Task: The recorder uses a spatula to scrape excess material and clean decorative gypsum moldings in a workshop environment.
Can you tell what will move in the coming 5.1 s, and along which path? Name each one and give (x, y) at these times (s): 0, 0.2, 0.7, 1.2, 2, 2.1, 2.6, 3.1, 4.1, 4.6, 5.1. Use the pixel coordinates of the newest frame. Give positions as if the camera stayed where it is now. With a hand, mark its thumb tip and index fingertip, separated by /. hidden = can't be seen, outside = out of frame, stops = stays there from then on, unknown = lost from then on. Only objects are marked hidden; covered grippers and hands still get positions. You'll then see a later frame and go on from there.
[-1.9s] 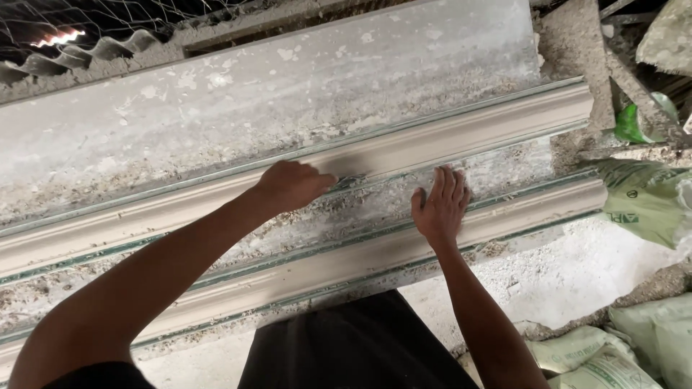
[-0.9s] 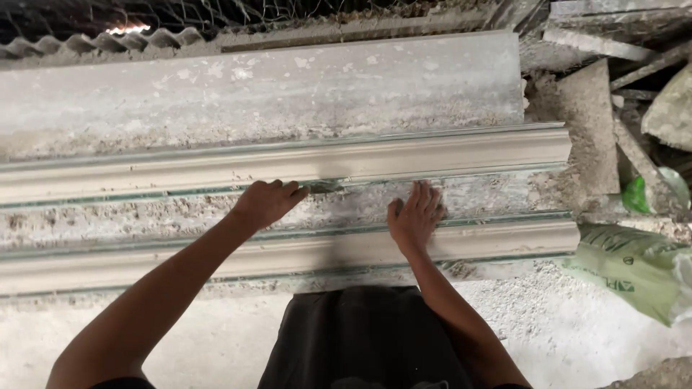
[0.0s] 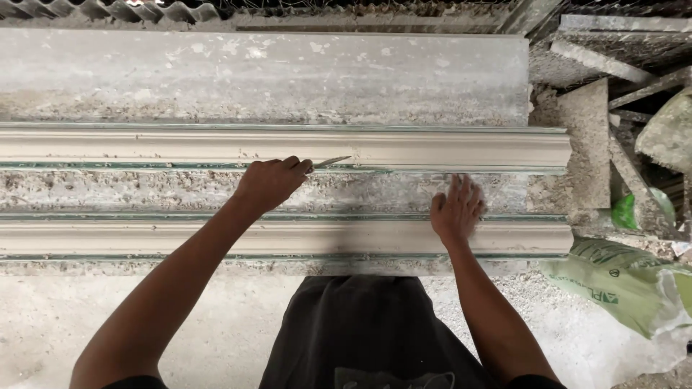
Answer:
small metal spatula: (328, 162) (333, 171) (327, 165) (346, 166) (332, 179) (331, 176) (349, 178) (329, 167) (355, 171) (335, 171) (342, 175)
left hand: (300, 176)/(302, 164) (305, 180)/(311, 169) (305, 169)/(306, 163) (323, 163)/(319, 165) (301, 187)/(314, 179) (303, 184)/(312, 176) (349, 203)/(352, 211) (306, 177)/(305, 170) (337, 165)/(332, 166) (315, 176)/(318, 168) (311, 185)/(325, 177)

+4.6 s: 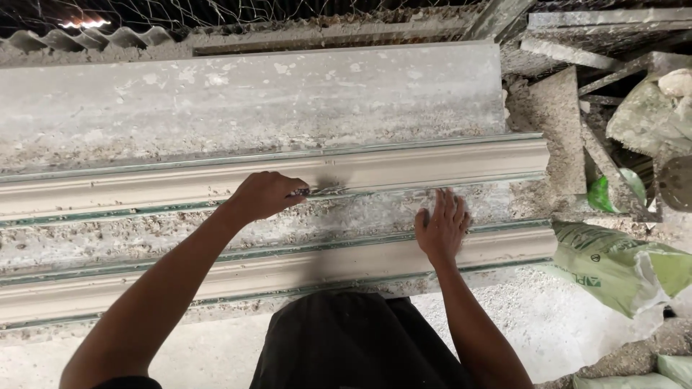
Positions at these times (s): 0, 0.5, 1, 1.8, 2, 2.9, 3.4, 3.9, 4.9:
small metal spatula: (321, 191) (329, 194) (343, 197) (328, 189) (327, 187) (332, 187) (343, 181) (341, 186) (354, 185)
left hand: (301, 200)/(303, 189) (297, 207)/(311, 198) (329, 223)/(334, 226) (303, 199)/(307, 188) (304, 193)/(309, 185) (309, 194)/(313, 186) (318, 190)/(325, 181) (321, 192)/(327, 186) (332, 193)/(340, 184)

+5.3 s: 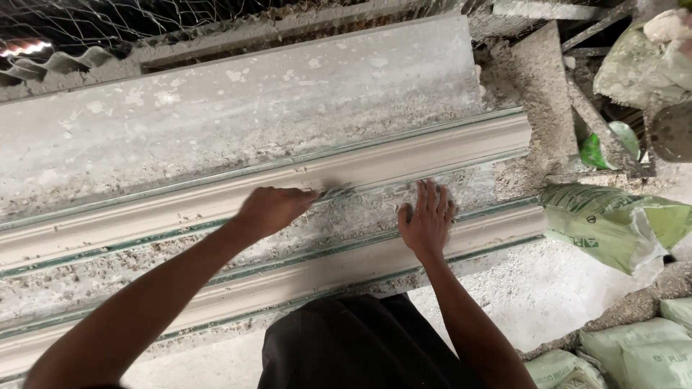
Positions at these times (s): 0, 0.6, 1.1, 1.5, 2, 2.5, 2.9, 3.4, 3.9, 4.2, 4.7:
small metal spatula: (334, 192) (309, 210) (304, 211) (304, 212) (316, 198) (293, 194) (291, 202) (308, 196) (317, 198) (326, 190) (337, 196)
left hand: (308, 205)/(316, 197) (280, 223)/(297, 212) (269, 224)/(292, 213) (268, 227)/(291, 216) (292, 215)/(302, 205) (271, 210)/(275, 195) (272, 215)/(277, 203) (289, 206)/(290, 202) (292, 195)/(296, 201) (295, 192)/(300, 199) (319, 208)/(320, 196)
right hand: (406, 206)/(419, 182) (404, 205)/(418, 181) (403, 204)/(416, 181) (401, 204)/(414, 180) (400, 205)/(413, 181) (400, 206)/(413, 181) (399, 206)/(412, 182) (399, 206)/(412, 184) (401, 207)/(413, 183) (404, 206)/(416, 183) (456, 194)/(467, 168)

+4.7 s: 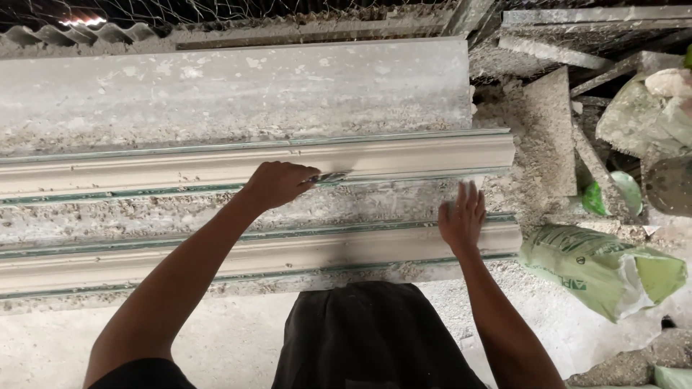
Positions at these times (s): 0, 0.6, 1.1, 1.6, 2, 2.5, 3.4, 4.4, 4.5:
small metal spatula: (328, 177) (332, 180) (331, 185) (331, 190) (338, 191) (355, 188) (358, 188) (340, 177) (365, 175)
left hand: (309, 184)/(313, 175) (313, 187)/(314, 182) (307, 191)/(313, 183) (295, 199)/(313, 190) (303, 199)/(321, 191) (322, 193)/(340, 186) (326, 193)/(340, 186) (320, 184)/(319, 175) (347, 182)/(345, 175)

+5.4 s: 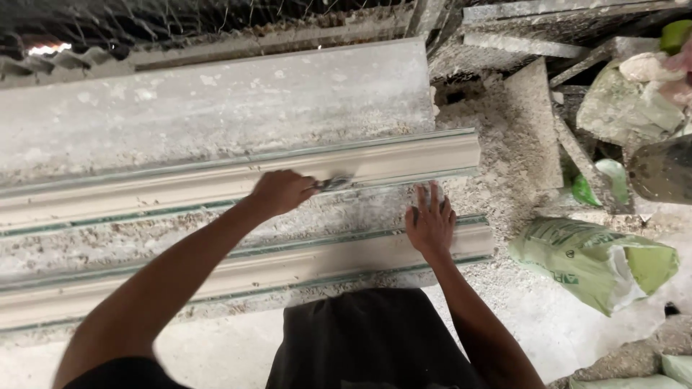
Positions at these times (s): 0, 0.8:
left hand: (311, 192)/(310, 186) (295, 205)/(307, 195)

